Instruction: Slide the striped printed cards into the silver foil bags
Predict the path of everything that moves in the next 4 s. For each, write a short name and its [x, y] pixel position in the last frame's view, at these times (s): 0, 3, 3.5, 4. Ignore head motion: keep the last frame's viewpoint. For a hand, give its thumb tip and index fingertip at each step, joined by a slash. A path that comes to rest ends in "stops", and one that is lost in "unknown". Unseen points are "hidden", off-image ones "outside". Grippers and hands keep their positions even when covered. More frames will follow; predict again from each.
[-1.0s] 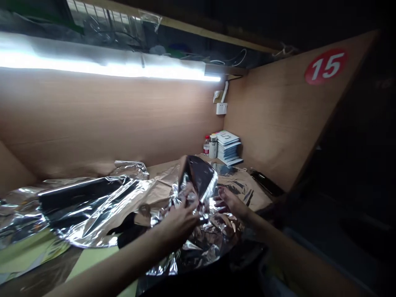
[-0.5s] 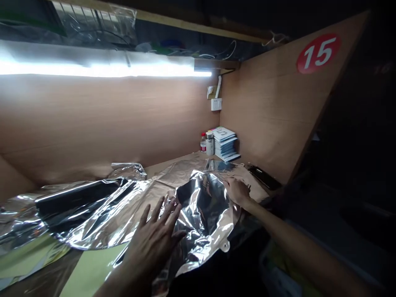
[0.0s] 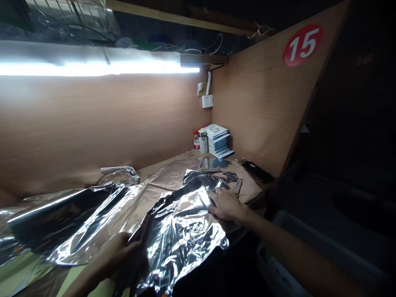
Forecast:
silver foil bag: [183, 231] [218, 201] [212, 218] [196, 289]
left hand: [144, 239]/[136, 246] [208, 190]/[208, 181] [204, 198]/[206, 199] [171, 276]/[171, 277]
right hand: [208, 203]/[210, 192] [220, 185]/[218, 176] [217, 201]/[213, 202] [193, 240]/[185, 237]

